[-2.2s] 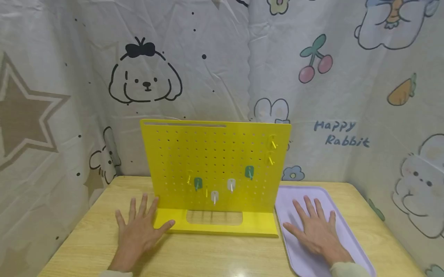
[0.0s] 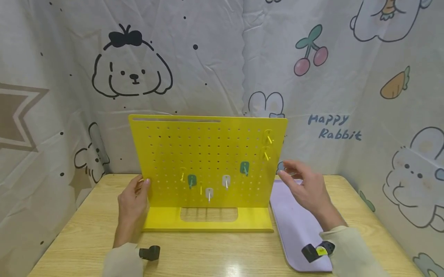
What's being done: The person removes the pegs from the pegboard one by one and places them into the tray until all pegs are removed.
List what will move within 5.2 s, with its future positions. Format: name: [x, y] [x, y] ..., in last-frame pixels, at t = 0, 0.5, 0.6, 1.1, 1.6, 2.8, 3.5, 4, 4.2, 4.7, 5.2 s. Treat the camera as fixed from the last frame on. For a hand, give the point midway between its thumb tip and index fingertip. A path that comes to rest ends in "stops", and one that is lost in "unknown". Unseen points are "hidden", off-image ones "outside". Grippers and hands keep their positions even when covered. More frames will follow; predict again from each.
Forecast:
yellow peg hook: [268, 137] [268, 137] [268, 137] [268, 137] [269, 135] [299, 159] [287, 182] [284, 185] [284, 185] [280, 188] [280, 188]
right hand: [279, 167] [276, 144] [275, 143] [270, 143] [270, 141] [300, 163] [287, 184] [284, 188] [283, 188] [283, 182] [288, 172]

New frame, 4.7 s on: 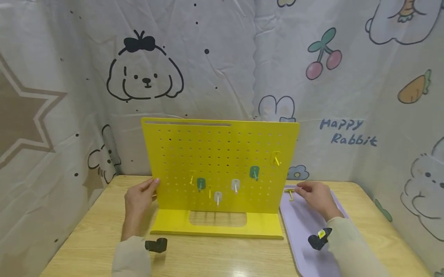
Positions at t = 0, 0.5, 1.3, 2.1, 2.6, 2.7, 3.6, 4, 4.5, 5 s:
yellow peg hook: [276, 158] [276, 158] [276, 158] [276, 159] [279, 156] [280, 157] [305, 173] [303, 181] [299, 191] [294, 194]
right hand: [293, 187] [298, 177] [283, 167] [276, 165] [279, 164] [280, 165] [303, 179] [301, 186] [297, 195] [294, 198]

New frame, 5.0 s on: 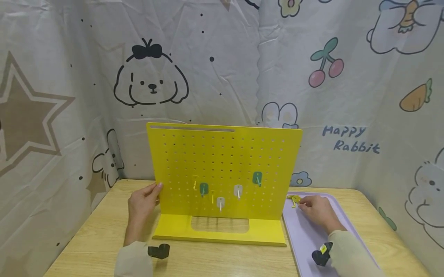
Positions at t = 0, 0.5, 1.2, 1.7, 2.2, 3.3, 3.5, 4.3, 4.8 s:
green peg hook: [257, 178] [257, 178] [257, 178] [257, 178] [257, 178] [258, 177] [258, 176] [286, 183] [302, 188]
right hand: [297, 204] [299, 194] [285, 186] [271, 186] [258, 184] [257, 184] [257, 184] [286, 190] [302, 194]

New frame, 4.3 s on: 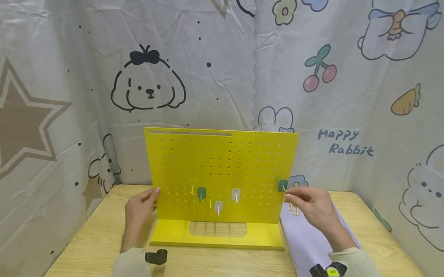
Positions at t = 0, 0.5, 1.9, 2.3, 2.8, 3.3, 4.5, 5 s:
green peg hook: [283, 185] [299, 190] [300, 207] [302, 212] stops
right hand: [283, 193] [299, 196] [297, 209] [297, 201] [293, 196] [278, 198] [240, 201] [233, 201]

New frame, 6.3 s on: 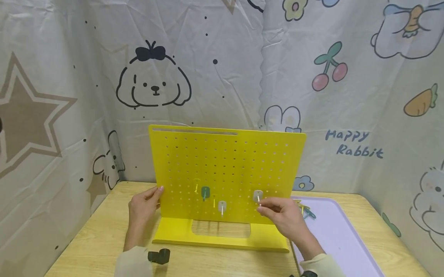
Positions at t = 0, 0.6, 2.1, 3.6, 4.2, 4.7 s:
white peg hook: [258, 196] [290, 200] [297, 207] hidden [294, 214] [294, 214]
right hand: [255, 205] [287, 207] [294, 211] [266, 209] [237, 214] [224, 213]

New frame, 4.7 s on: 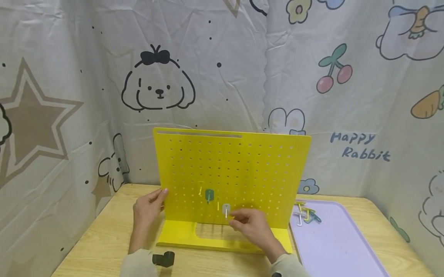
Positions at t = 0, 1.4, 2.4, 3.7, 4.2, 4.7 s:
white peg hook: [226, 209] [237, 209] [285, 212] [306, 216] [300, 225] [299, 228]
right hand: [228, 216] [234, 217] [283, 220] [301, 220] [299, 218] [292, 214]

